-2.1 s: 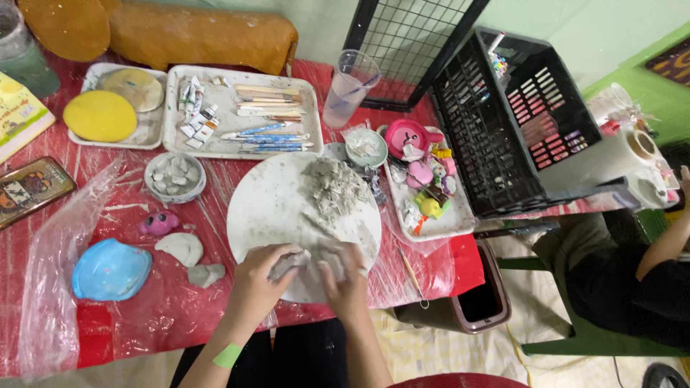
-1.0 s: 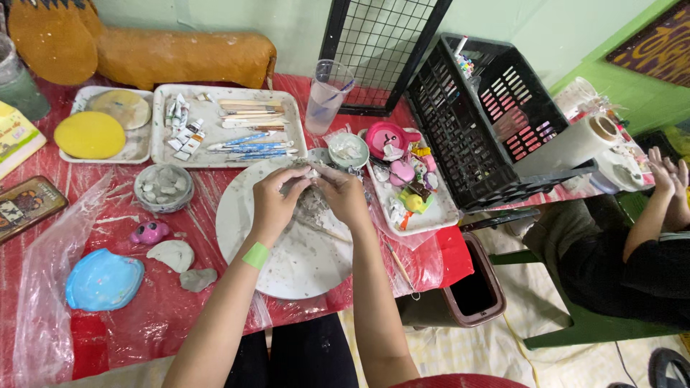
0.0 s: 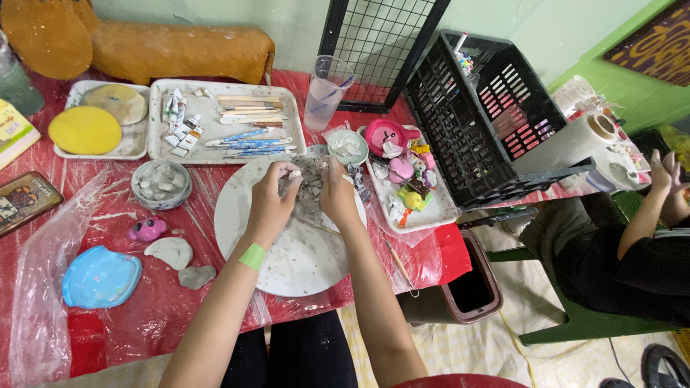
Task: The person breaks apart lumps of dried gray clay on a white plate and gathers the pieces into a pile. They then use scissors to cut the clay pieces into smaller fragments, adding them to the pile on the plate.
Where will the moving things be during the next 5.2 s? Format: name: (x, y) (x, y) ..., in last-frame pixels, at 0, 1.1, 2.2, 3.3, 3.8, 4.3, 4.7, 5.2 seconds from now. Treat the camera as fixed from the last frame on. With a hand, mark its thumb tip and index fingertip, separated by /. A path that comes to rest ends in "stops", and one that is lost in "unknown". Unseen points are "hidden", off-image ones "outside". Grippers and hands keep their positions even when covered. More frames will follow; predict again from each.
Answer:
dried gray clay lump: (290, 179) (257, 201) (247, 244) (250, 248) (269, 254) (259, 189) (241, 216) (231, 224)
pile of gray clay crumbs: (309, 188) (309, 182) (254, 196) (259, 194) stops
left hand: (300, 179)/(292, 169) (269, 202)/(262, 192) (260, 241)/(254, 232) (264, 247)/(258, 235) (284, 254)/(276, 241) (269, 189)/(262, 172) (257, 213)/(246, 198) (244, 214)/(227, 203)
right hand: (329, 177)/(330, 156) (337, 158)/(328, 156) (277, 160)/(275, 158) (284, 172)/(279, 163) (277, 173)/(283, 159) (282, 169)/(279, 165) (290, 164)/(288, 158) (286, 164)/(284, 166)

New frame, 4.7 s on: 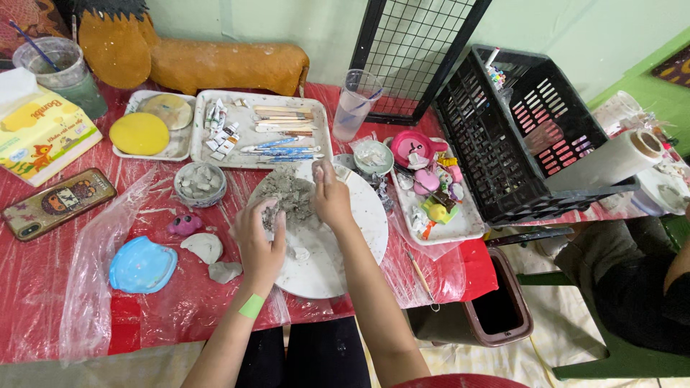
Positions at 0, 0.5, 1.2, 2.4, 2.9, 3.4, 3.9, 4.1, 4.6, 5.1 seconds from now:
dried gray clay lump: (268, 219) (258, 225) (257, 218) (256, 218) (256, 217) (255, 217) (252, 219) (252, 218) (294, 186) (295, 190)
left hand: (283, 216)/(274, 202) (271, 216)/(256, 206) (267, 211)/(262, 204) (268, 210)/(261, 204) (268, 212)/(259, 204) (268, 211)/(260, 203) (266, 213)/(252, 201) (266, 213)/(252, 201) (290, 192)/(290, 177) (296, 193)/(290, 189)
right hand: (318, 171)/(316, 166) (313, 172)/(312, 174) (309, 181)/(303, 166) (313, 180)/(308, 161) (321, 175)/(320, 178) (316, 175)/(307, 175) (315, 179)/(311, 179) (310, 180)/(305, 181) (300, 188)/(299, 178) (305, 188)/(302, 190)

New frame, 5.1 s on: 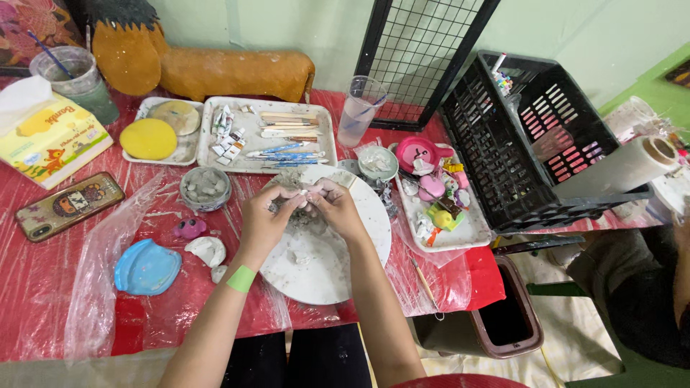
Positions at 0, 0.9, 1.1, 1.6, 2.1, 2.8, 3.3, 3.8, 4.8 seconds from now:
dried gray clay lump: (300, 195) (296, 202) (297, 201) (279, 211) (309, 191) (307, 192) (308, 192) (310, 193) hidden
left hand: (300, 197)/(294, 194) (307, 200)/(304, 201) (310, 199)/(307, 200) (292, 206)/(288, 198) (309, 199)/(303, 200) (303, 198)/(301, 197) (304, 199)/(301, 190) (306, 201)/(304, 198) (282, 250)/(277, 238)
right hand: (309, 193)/(307, 195) (316, 184)/(312, 184) (320, 184)/(316, 186) (325, 180)/(320, 188) (318, 187)/(310, 195) (312, 186)/(308, 192) (313, 189)/(309, 191) (313, 187)/(300, 198) (324, 180)/(321, 182)

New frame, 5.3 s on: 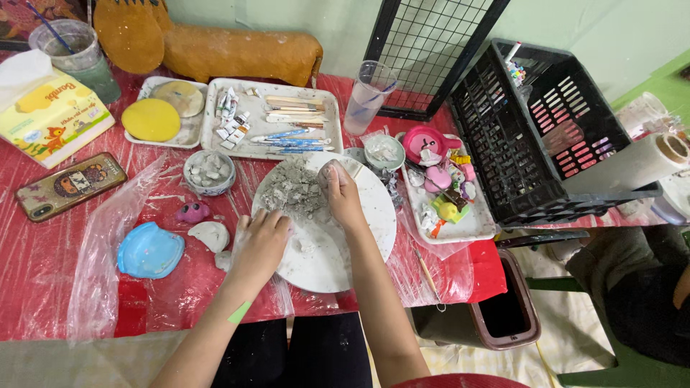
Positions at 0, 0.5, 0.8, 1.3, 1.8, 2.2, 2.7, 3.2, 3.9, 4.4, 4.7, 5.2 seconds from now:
left hand: (289, 232)/(285, 227) (309, 182)/(297, 173) (303, 179)/(298, 175) (304, 178)/(299, 176) (290, 194)/(286, 187) (298, 225)/(309, 217) (289, 193)/(290, 180) (293, 184)/(298, 174) (299, 186)/(290, 184) (302, 178)/(296, 182) (294, 176)/(286, 176) (300, 184)/(291, 183)
right hand: (330, 168)/(325, 182) (311, 184)/(314, 172) (309, 185)/(308, 174) (312, 178)/(312, 176) (314, 180)/(315, 173) (321, 175)/(321, 176) (316, 177)/(318, 175) (314, 178)/(314, 172) (310, 183)/(306, 178) (314, 181)/(314, 182) (306, 182)/(302, 176) (307, 189)/(310, 186)

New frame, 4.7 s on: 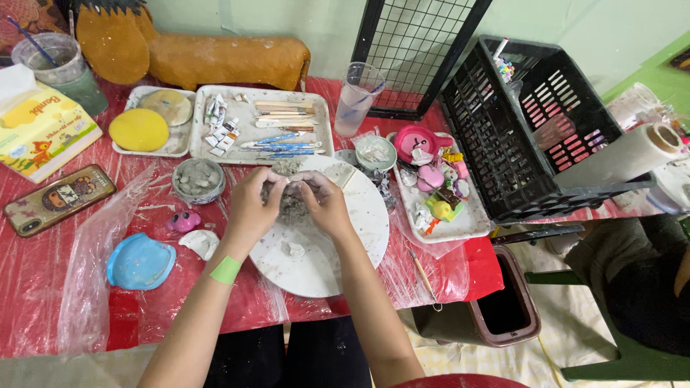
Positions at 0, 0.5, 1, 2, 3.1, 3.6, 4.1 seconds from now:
left hand: (286, 181)/(278, 181) (292, 188)/(284, 188) (265, 190)/(266, 180) (290, 219)/(286, 207) (293, 197)/(287, 196) (278, 192)/(273, 174) (273, 192)/(271, 185)
right hand: (300, 186)/(295, 180) (301, 193)/(304, 190) (317, 175)/(325, 174) (317, 193)/(315, 181) (304, 196)/(306, 195) (309, 191)/(314, 183) (306, 194)/(304, 186)

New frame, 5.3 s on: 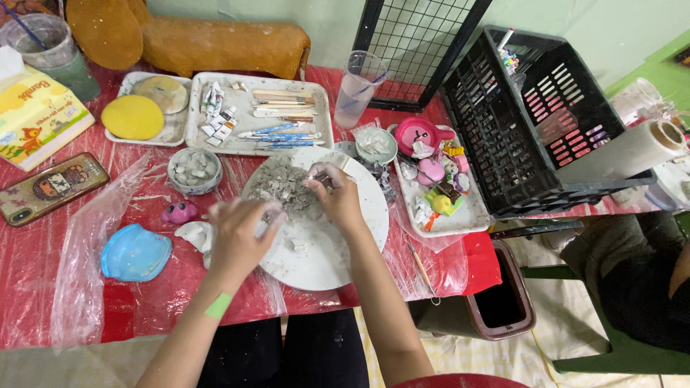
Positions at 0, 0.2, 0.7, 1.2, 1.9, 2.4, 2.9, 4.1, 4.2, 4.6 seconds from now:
left hand: (284, 219)/(278, 210) (297, 238)/(289, 224) (304, 243)/(297, 229) (305, 242)/(299, 230) (293, 228)/(287, 217) (289, 216)/(280, 206) (288, 216)/(282, 201) (286, 204)/(282, 194) (289, 201)/(290, 186) (287, 199)/(285, 191)
right hand: (307, 183)/(314, 176) (316, 176)/(321, 168) (306, 181)/(309, 174) (303, 186)/(305, 178) (313, 175)/(313, 170) (313, 176)/(313, 169) (307, 187)/(304, 180) (302, 190)/(301, 180) (301, 191)/(301, 179) (299, 191)/(302, 193)

